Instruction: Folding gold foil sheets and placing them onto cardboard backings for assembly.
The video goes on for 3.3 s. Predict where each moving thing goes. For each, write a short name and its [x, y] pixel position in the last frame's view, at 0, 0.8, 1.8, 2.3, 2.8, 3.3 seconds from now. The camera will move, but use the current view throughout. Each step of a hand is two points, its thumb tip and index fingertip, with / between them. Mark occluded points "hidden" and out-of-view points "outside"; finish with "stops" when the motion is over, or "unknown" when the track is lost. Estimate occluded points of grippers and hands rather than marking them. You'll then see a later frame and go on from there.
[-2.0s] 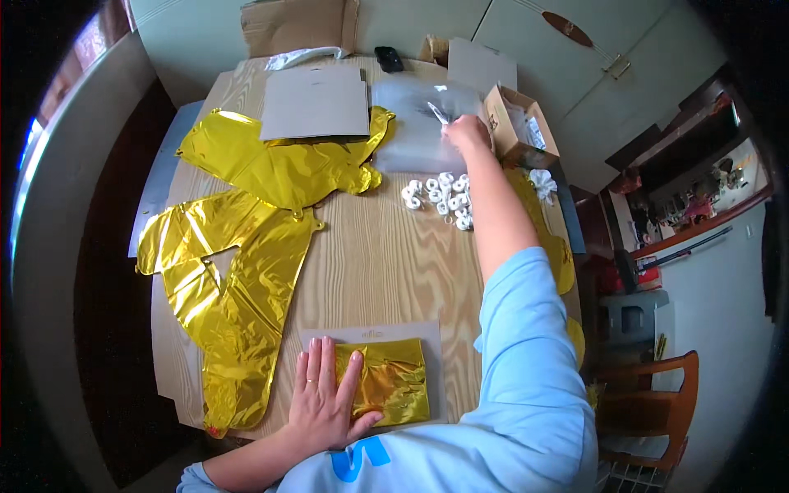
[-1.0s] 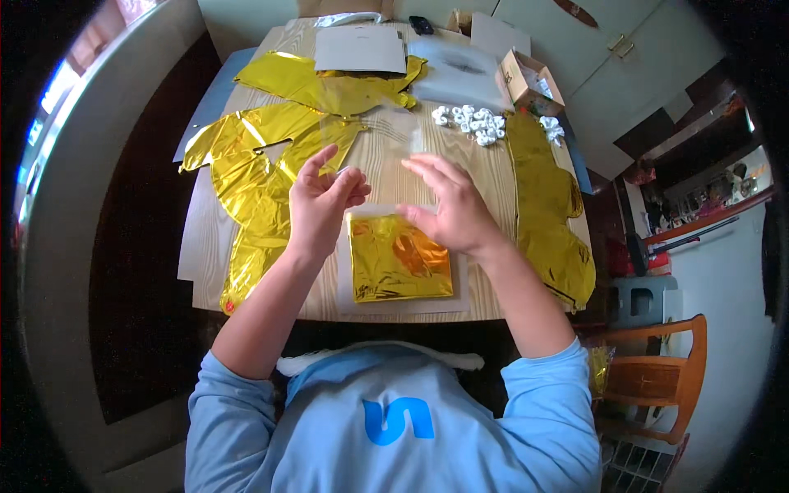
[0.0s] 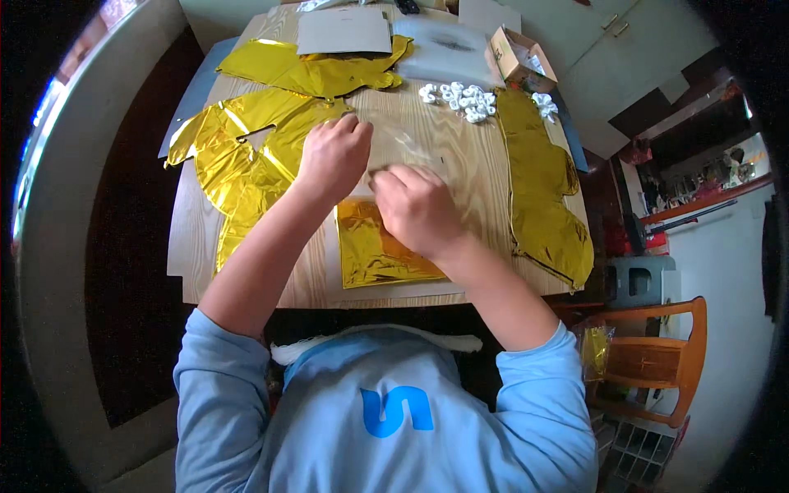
folded gold foil balloon: [385, 246] [385, 246] [422, 309] [415, 330] [437, 316] [422, 315]
grey cardboard backing: [390, 249] [390, 249] [426, 305] [416, 321] [435, 308] [418, 308]
clear plastic bag with warning text: [397, 150] [391, 158] [384, 203] [403, 202] [402, 205] [404, 212]
left hand: [362, 141]/[359, 138] [359, 146]/[368, 133] [372, 227]/[371, 214] [389, 233]/[375, 228] [385, 240]/[376, 235] [379, 235]/[382, 230]
right hand: [381, 188]/[380, 171] [401, 205]/[408, 196] [437, 337]/[436, 325] [453, 335]/[449, 315] [460, 324]/[457, 305] [449, 325]/[446, 304]

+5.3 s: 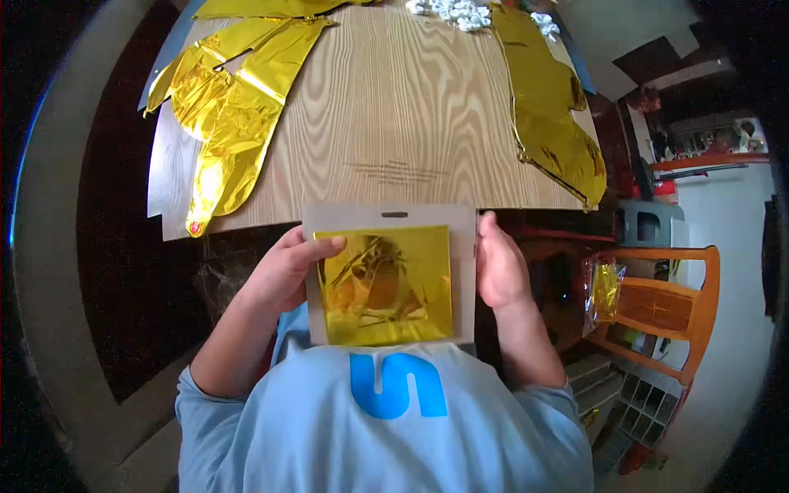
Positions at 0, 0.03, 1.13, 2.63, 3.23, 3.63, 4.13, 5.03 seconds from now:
folded gold foil balloon: [383, 285] [387, 281] [386, 215] [397, 159] [385, 157] [386, 152] [382, 142] [381, 129]
grey cardboard backing: [390, 276] [392, 272] [390, 208] [397, 159] [386, 159] [386, 154] [382, 144] [383, 131]
clear plastic bag with warning text: [392, 197] [392, 197] [391, 182] [398, 162] [386, 162] [386, 157] [382, 146] [383, 132]
left hand: [338, 241]/[353, 230] [337, 241]/[352, 230] [323, 216]/[351, 212] [383, 236]/[391, 226] [372, 284]/[358, 288] [361, 211]/[361, 176] [344, 205]/[356, 176] [374, 206]/[383, 150]
right hand: [493, 220]/[458, 215] [486, 217]/[457, 213] [414, 253]/[407, 226] [396, 227]/[393, 198] [408, 225]/[438, 169] [427, 216]/[451, 170] [422, 217]/[446, 169] [442, 138]/[454, 111]

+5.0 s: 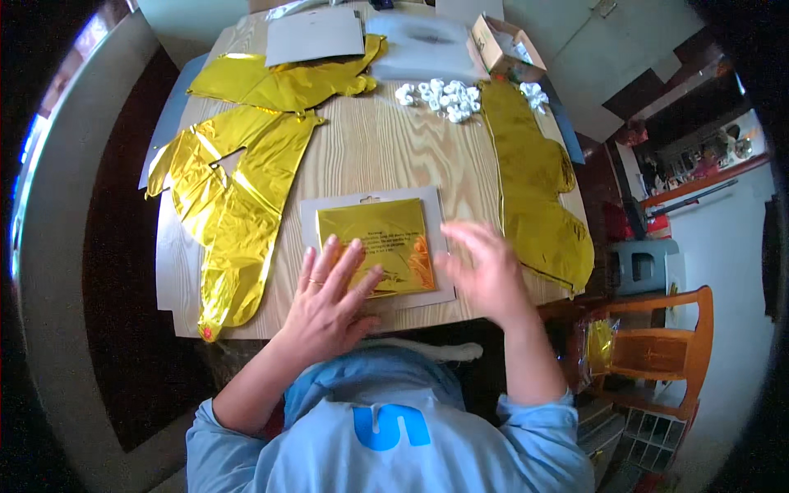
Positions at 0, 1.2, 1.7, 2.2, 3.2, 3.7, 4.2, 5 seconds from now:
folded gold foil balloon: [375, 246] [389, 253] [388, 252] [381, 247] [383, 255] [385, 254] [386, 254] [378, 264]
grey cardboard backing: [376, 249] [390, 255] [387, 254] [382, 249] [384, 257] [386, 257] [387, 257] [377, 266]
clear plastic bag with warning text: [376, 250] [390, 256] [388, 255] [383, 250] [386, 258] [387, 258] [388, 258] [378, 270]
left hand: [370, 319]/[377, 271] [380, 312]/[385, 300] [379, 314]/[384, 304] [373, 311]/[378, 301] [400, 336]/[432, 316] [403, 337]/[431, 315] [414, 345]/[431, 315] [301, 334]/[292, 335]
right hand: [431, 258]/[444, 226] [462, 303]/[470, 310] [450, 297]/[454, 274] [445, 289]/[457, 280] [463, 339]/[472, 334] [459, 339]/[465, 338] [460, 326]/[466, 320] [440, 342]/[451, 318]

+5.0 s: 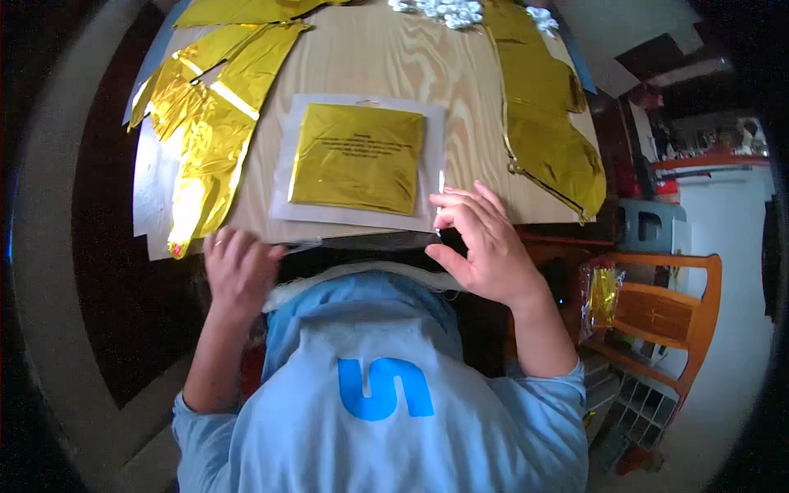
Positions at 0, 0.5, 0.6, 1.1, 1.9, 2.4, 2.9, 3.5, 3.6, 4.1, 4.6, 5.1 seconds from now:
folded gold foil balloon: [359, 159] [357, 162] [354, 162] [365, 164] [362, 166] [458, 278] hidden hidden hidden hidden hidden hidden
grey cardboard backing: [357, 161] [357, 164] [354, 165] [367, 166] [362, 167] [457, 275] [645, 231] hidden hidden hidden hidden hidden
clear plastic bag with warning text: [359, 165] [357, 168] [354, 168] [367, 170] [363, 167] [458, 277] [645, 231] hidden hidden hidden hidden hidden
left hand: [275, 247]/[265, 249] [232, 275]/[225, 262] [243, 281]/[230, 269] [263, 320]/[249, 289] [326, 253]/[354, 209] [382, 328]/[409, 325] [348, 292]/[351, 298] [208, 266]/[200, 228] [208, 262]/[208, 233] [189, 250]/[192, 237] [188, 215]/[180, 217] [140, 164]/[127, 167]
right hand: [430, 252]/[444, 222] [428, 263]/[444, 220] [431, 266]/[441, 219] [436, 244]/[431, 208] [435, 211]/[453, 185] [523, 256]/[539, 190] [663, 255]/[657, 246] [634, 197]/[638, 183] [634, 181]/[637, 167] [273, 167]/[264, 154] [225, 238]/[215, 212] [243, 129]/[240, 101]

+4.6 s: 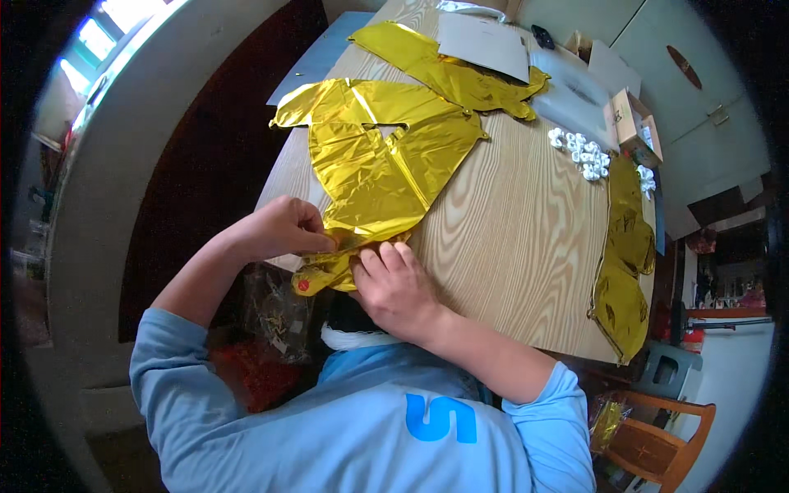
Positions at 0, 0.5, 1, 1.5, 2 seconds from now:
gold foil number 4 balloon: [376, 163] [372, 165] [390, 137] [392, 133] [376, 111]
left hand: [328, 250]/[316, 246] [300, 176]/[282, 169] [371, 157]/[363, 149] [386, 149]/[387, 138] [342, 130]/[332, 134]
right hand: [358, 289]/[358, 263] [407, 201]/[414, 173] [399, 216]/[419, 186] [452, 153]/[456, 147] [417, 133]/[427, 107]

